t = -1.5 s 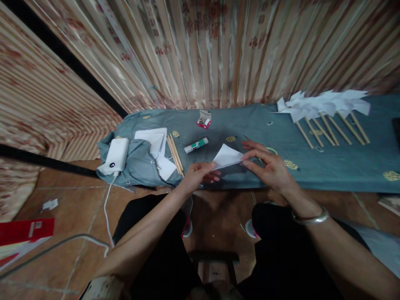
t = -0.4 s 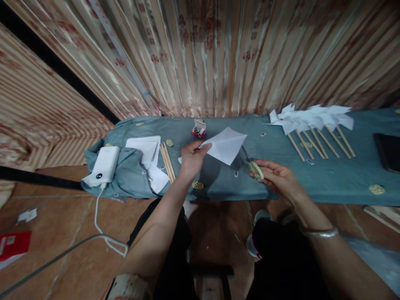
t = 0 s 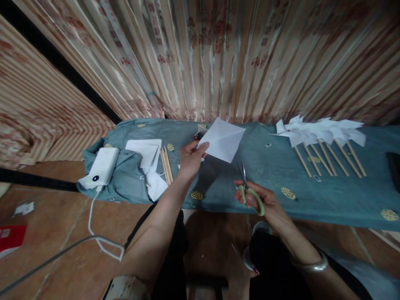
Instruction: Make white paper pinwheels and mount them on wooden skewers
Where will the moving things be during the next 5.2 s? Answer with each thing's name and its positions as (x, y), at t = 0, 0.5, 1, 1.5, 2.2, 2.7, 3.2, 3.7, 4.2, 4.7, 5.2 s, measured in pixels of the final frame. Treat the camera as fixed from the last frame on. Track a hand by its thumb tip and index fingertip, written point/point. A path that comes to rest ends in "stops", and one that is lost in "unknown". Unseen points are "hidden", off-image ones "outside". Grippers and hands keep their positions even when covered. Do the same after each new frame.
creased white paper square: (223, 139) (229, 144) (234, 146) (235, 146) (234, 146) (235, 149) (236, 152) (237, 152) (237, 153) (231, 147) (236, 167)
green-handled scissors: (246, 186) (240, 185) (242, 184) (243, 184) (242, 184) (243, 185) (242, 184) (242, 183) (242, 182) (240, 185) (283, 167)
left hand: (211, 142)/(207, 149) (216, 145)/(212, 150) (220, 147)/(218, 153) (221, 148)/(219, 154) (220, 149)/(218, 154) (221, 152)/(218, 157) (222, 154)/(219, 159) (222, 155)/(220, 160) (222, 155)/(220, 160) (218, 151)/(215, 156) (224, 165)/(216, 172)
right hand: (243, 194)/(233, 184) (238, 196)/(230, 187) (241, 192)/(232, 187) (241, 193)/(233, 186) (238, 195)/(233, 188) (237, 194)/(232, 189) (237, 193)/(233, 188) (236, 192)/(233, 188) (236, 192)/(233, 188) (236, 195)/(232, 191) (264, 175)/(269, 167)

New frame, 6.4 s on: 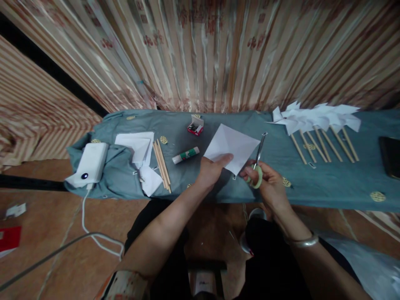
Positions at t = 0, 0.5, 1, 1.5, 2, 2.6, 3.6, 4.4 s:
creased white paper square: (231, 148) (220, 141) (225, 143) (225, 143) (225, 143) (223, 143) (227, 147) (228, 149)
green-handled scissors: (258, 160) (235, 187) (235, 185) (235, 184) (234, 184) (235, 184) (237, 183) (237, 182)
left hand: (235, 155)/(229, 152) (224, 149)/(218, 148) (229, 152)/(223, 151) (229, 153)/(224, 150) (229, 152)/(224, 150) (227, 152)/(222, 151) (228, 157)/(224, 157) (228, 160)/(225, 158)
right hand: (243, 169)/(246, 166) (230, 199)/(225, 192) (230, 195)/(226, 191) (230, 195)/(227, 191) (230, 195)/(226, 191) (228, 197)/(225, 189) (231, 194)/(227, 189) (231, 194)/(229, 187)

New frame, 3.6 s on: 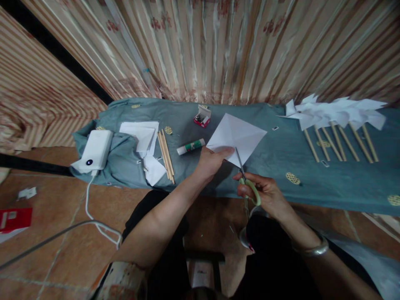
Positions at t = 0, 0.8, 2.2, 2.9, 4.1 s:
creased white paper square: (235, 138) (236, 140) (236, 142) (233, 139) (245, 158)
green-handled scissors: (244, 176) (244, 175) (244, 174) (241, 177) (277, 158)
left hand: (235, 149)/(231, 149) (236, 152)/(232, 150) (237, 153)/(233, 152) (235, 150)/(230, 149) (237, 162)/(235, 164)
right hand: (238, 187)/(233, 182) (237, 187)/(235, 180) (236, 185)/(235, 181) (235, 187)/(233, 184) (255, 167)/(263, 162)

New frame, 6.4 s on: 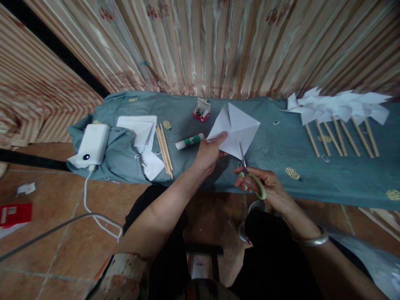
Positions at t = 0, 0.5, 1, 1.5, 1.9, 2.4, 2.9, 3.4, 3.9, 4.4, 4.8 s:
creased white paper square: (234, 131) (233, 130) (232, 130) (235, 132) (237, 134) (238, 135) (238, 135) (228, 130) (237, 158) (234, 141) (218, 129)
green-handled scissors: (245, 170) (245, 169) (245, 169) (246, 169) (246, 168) (247, 168) (246, 168) (247, 169) (265, 147) (261, 141) (242, 136)
left hand: (228, 132)/(229, 135) (226, 133)/(227, 134) (226, 132)/(227, 133) (229, 134)/(230, 136) (231, 136)/(231, 138) (236, 135)/(232, 140) (232, 138)/(233, 140) (224, 131)/(223, 132) (234, 155)/(235, 153) (239, 147)/(235, 147) (224, 140)/(220, 139)
right hand: (239, 178)/(233, 176) (239, 180)/(234, 176) (238, 179)/(235, 175) (240, 179)/(236, 175) (239, 179)/(236, 175) (239, 179)/(237, 173) (238, 179)/(237, 173) (240, 177)/(238, 172) (251, 160)/(253, 151) (241, 145)/(248, 143) (231, 137)/(234, 144)

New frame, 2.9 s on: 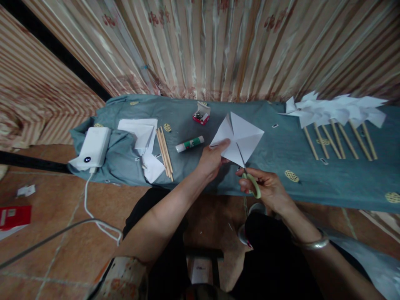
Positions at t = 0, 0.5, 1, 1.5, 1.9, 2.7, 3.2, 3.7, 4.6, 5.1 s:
creased white paper square: (238, 138) (228, 133) (237, 161) (233, 144) (217, 132) (210, 127) stops
green-handled scissors: (246, 171) (246, 172) (264, 150) (260, 144) (241, 139) (222, 163) stops
left hand: (231, 141)/(232, 143) (223, 134)/(223, 135) (234, 158)/(235, 156) (239, 150)/(234, 150) (223, 143)/(220, 142) (213, 140)/(210, 136) (214, 140)/(211, 134) (214, 140)/(212, 135) (213, 140)/(208, 142) (211, 139)/(209, 138)
right hand: (237, 181)/(237, 176) (239, 180)/(237, 175) (250, 163)/(253, 154) (240, 148)/(247, 146) (230, 140)/(233, 147) (215, 168)/(213, 170) (215, 167)/(213, 170) (216, 168)/(213, 169) (213, 170)/(215, 171) (212, 170)/(214, 168)

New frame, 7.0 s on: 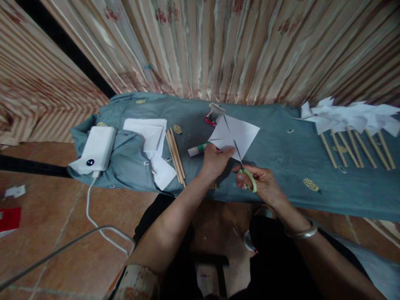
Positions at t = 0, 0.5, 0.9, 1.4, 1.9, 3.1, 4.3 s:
creased white paper square: (234, 137) (233, 137) (232, 136) (229, 137) (242, 157) (236, 157) (240, 157)
green-handled scissors: (243, 169) (243, 169) (243, 169) (264, 177) (283, 172) (285, 176) hidden
green and white glue stick: (200, 149) (200, 149) (200, 149) (200, 149) (200, 149) (251, 160) (264, 145)
white glue stick cap: (191, 152) (191, 152) (191, 152) (191, 152) (191, 152) (235, 165) (205, 147)
left hand: (234, 149)/(232, 147) (234, 149)/(232, 148) (234, 149)/(232, 146) (232, 149)/(228, 143) (238, 168)/(239, 160) (241, 170)/(240, 164) (235, 170)/(240, 162)
right hand: (235, 174)/(233, 174) (234, 175)/(234, 175) (234, 174)/(233, 174) (258, 185)/(260, 176) (280, 178)/(288, 169) (246, 169)/(242, 165) (253, 147)/(257, 147)

